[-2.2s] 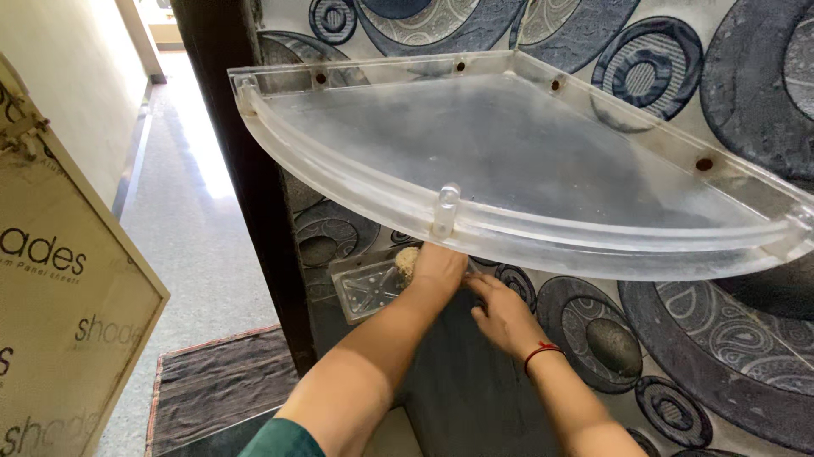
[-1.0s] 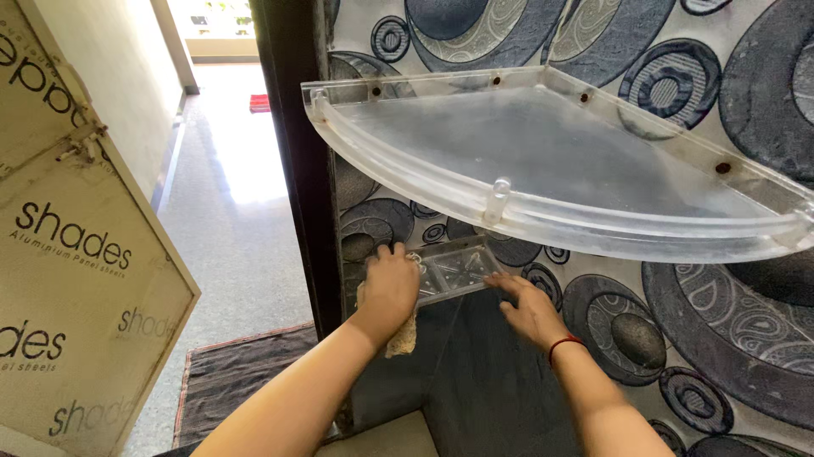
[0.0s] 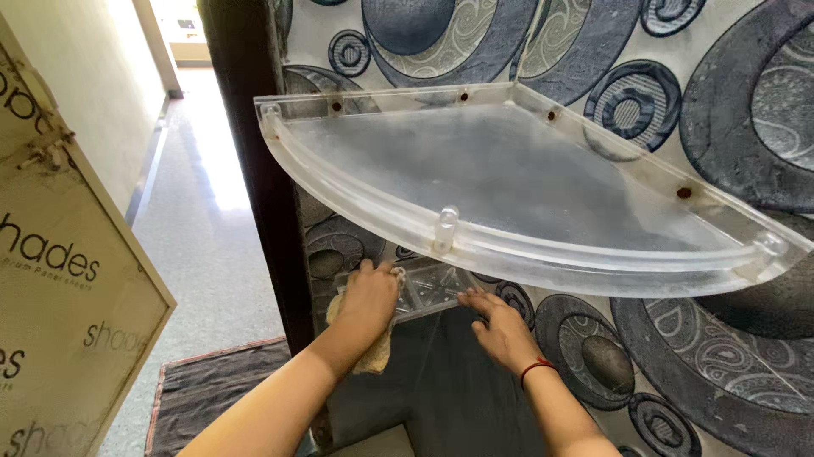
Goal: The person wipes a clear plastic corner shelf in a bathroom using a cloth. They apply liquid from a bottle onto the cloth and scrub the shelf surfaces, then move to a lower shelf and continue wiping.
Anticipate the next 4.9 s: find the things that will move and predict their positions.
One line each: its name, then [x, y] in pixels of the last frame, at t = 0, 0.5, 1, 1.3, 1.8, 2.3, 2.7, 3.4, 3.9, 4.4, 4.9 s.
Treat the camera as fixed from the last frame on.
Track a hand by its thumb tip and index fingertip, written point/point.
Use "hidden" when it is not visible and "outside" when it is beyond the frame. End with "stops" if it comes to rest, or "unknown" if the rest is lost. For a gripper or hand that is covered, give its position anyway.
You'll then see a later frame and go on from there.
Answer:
beige cleaning cloth: [371, 340] [357, 342] [301, 348] [330, 330] [324, 353] [336, 351] [338, 338] [335, 333] [374, 328] stops
left hand: [385, 296]/[386, 289] [348, 297]/[345, 294] [298, 300]/[298, 298] [343, 280]/[353, 270] [371, 315]/[363, 310] [370, 315]/[388, 312] [376, 312]/[381, 312] [378, 307]/[382, 303] [405, 288]/[408, 284] [417, 311]/[424, 303] [387, 283]/[401, 283]

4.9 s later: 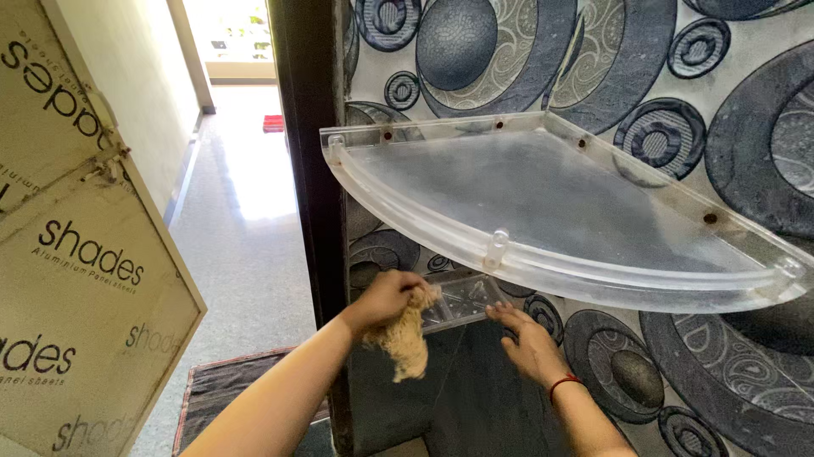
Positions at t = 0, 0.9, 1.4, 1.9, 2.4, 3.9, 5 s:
beige cleaning cloth: [403, 334] [429, 312] [439, 306] [463, 309] [430, 325] [144, 341] hidden
left hand: [416, 291]/[429, 291] [411, 325]/[424, 315] [426, 302]/[432, 286] [448, 292]/[454, 281] [414, 317]/[414, 318] [127, 381]/[109, 289] unknown
right hand: [505, 342]/[485, 306] [507, 343]/[486, 309] [504, 345]/[487, 307] [507, 348]/[485, 308] [504, 347]/[485, 314] [217, 318]/[207, 297] unknown

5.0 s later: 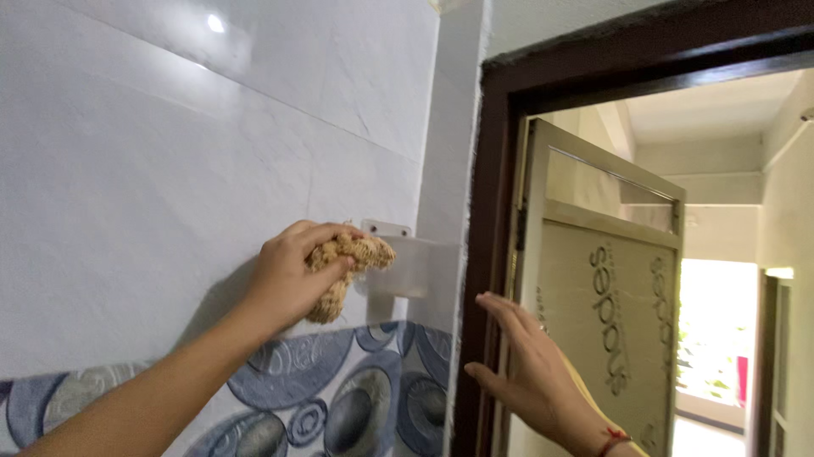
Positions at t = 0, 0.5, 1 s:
beige cleaning cloth: [341, 267] [386, 233] [414, 228]
left hand: [349, 265]/[353, 237] [398, 228]/[407, 217] [418, 217]/[419, 211]
right hand: [470, 369]/[479, 291] [460, 286]/[479, 243] [458, 295]/[464, 249]

